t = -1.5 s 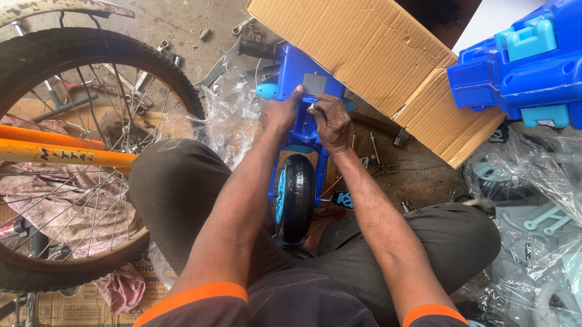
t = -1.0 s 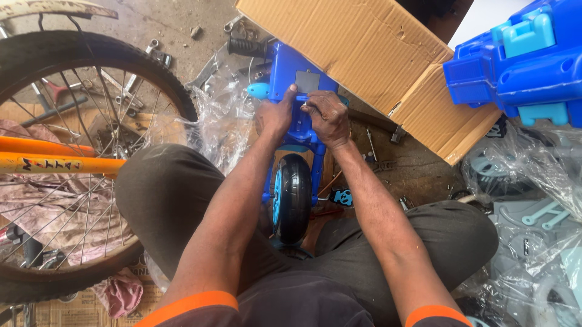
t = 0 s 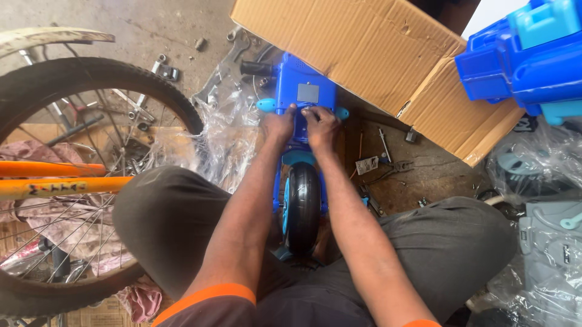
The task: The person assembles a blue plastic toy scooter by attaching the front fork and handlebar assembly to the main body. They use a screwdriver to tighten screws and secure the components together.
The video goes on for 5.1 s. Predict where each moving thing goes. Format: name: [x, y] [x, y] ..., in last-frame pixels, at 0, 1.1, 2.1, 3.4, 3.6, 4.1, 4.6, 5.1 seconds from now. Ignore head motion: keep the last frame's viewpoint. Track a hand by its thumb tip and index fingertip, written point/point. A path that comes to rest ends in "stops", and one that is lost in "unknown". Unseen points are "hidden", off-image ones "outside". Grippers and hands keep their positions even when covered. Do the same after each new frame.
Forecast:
blue front fork and handlebar assembly with wheel: [301, 141] [305, 139] [306, 139] [307, 138] [308, 139] [308, 140] [302, 141] [211, 75]
left hand: [299, 97]/[285, 114] [314, 107]/[313, 95] [312, 105]/[314, 94] [311, 104]/[315, 95] [311, 102]/[315, 95] [285, 97]/[280, 81] [303, 111]/[295, 110] [212, 74]/[194, 75]
right hand: [300, 100]/[303, 99] [310, 104]/[309, 100] [310, 102]/[312, 98] [312, 97]/[315, 86] [313, 98]/[313, 89] [315, 124]/[316, 102] [343, 157]/[352, 140] [302, 147]/[311, 127]

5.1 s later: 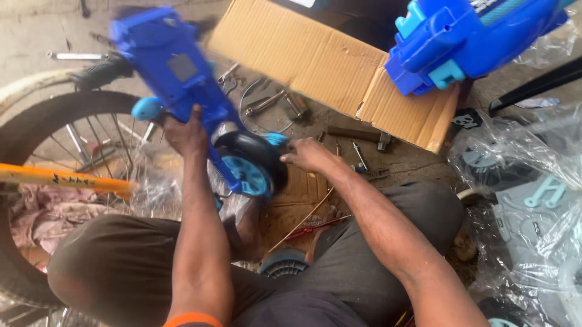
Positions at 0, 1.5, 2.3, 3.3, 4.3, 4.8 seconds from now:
blue front fork and handlebar assembly with wheel: [198, 102] [219, 69] [339, 44] [344, 33] [339, 13] outside
blue scooter body with light blue seat: [477, 32] [477, 32] [477, 32] [475, 5] outside outside
left hand: [199, 101]/[186, 103] [236, 97]/[217, 90] [355, 85]/[336, 78] [359, 61]/[333, 56] [350, 40]/[331, 32] [344, 18]/[327, 12]
right hand: [280, 159]/[288, 143] [357, 118]/[362, 119] [413, 100]/[416, 94] outside [384, 20]/outside [396, 6]/outside

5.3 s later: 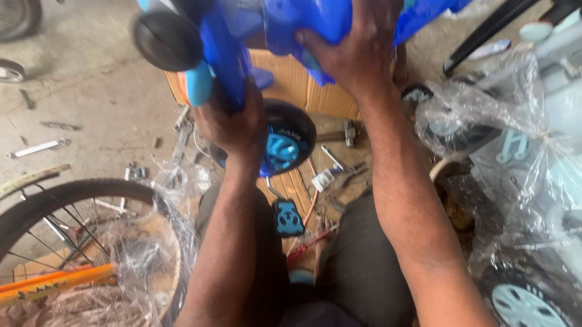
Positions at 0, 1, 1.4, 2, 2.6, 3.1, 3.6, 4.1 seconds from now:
blue front fork and handlebar assembly with wheel: [227, 73] [231, 77] [226, 78] [225, 70] [224, 53] [222, 53] [216, 80] [234, 59]
left hand: [249, 77]/[225, 75] [260, 106]/[239, 103] [172, 80]/[200, 74] [172, 24]/[197, 2] [181, 1]/outside outside [185, 8]/outside [190, 2]/outside

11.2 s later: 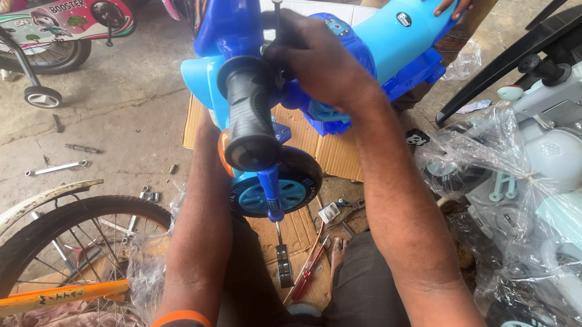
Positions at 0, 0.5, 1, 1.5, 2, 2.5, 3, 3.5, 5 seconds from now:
blue front fork and handlebar assembly with wheel: hidden hidden [249, 147] [278, 123] [356, 127] [292, 263] [275, 246] [275, 237] [268, 255]
long silver bolt: [277, 20] [253, 31] [257, 77] outside outside [371, 253] [348, 239] [353, 233] [356, 243]
right hand: [267, 52]/[253, 32] [270, 77]/[262, 45] [266, 152]/[265, 123] [283, 96]/[289, 58] [375, 106]/[417, 56] [327, 266]/[354, 248] [322, 254]/[341, 225] [372, 228]/[358, 216] [372, 248]/[359, 235]

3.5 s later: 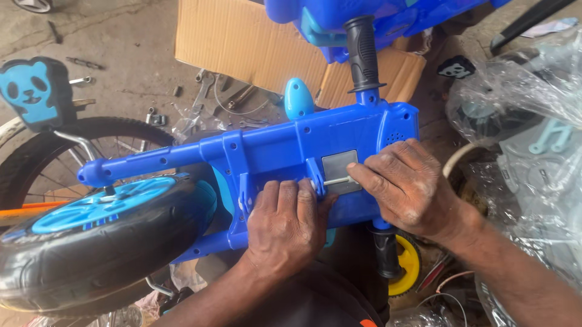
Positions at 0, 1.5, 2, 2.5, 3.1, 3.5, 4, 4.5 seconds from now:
blue front fork and handlebar assembly with wheel: [255, 177] [244, 196] [243, 192] [244, 190] [233, 189] [238, 193] [139, 161] [171, 138]
long silver bolt: [344, 180] [344, 193] [329, 187] [327, 189] [316, 185] [326, 182] [190, 93] [247, 101]
left hand: [330, 196]/[307, 181] [321, 204]/[299, 205] [325, 206]/[297, 201] [322, 207]/[299, 202] [314, 198]/[288, 192] [314, 203]/[292, 197] [188, 139]/[168, 170] [232, 139]/[203, 149]
right hand: [366, 176]/[352, 162] [361, 199]/[347, 184] [342, 186]/[334, 173] [332, 194]/[328, 192] [326, 192]/[306, 173] [343, 180]/[329, 168] [426, 115]/[419, 119] [356, 131]/[353, 133]

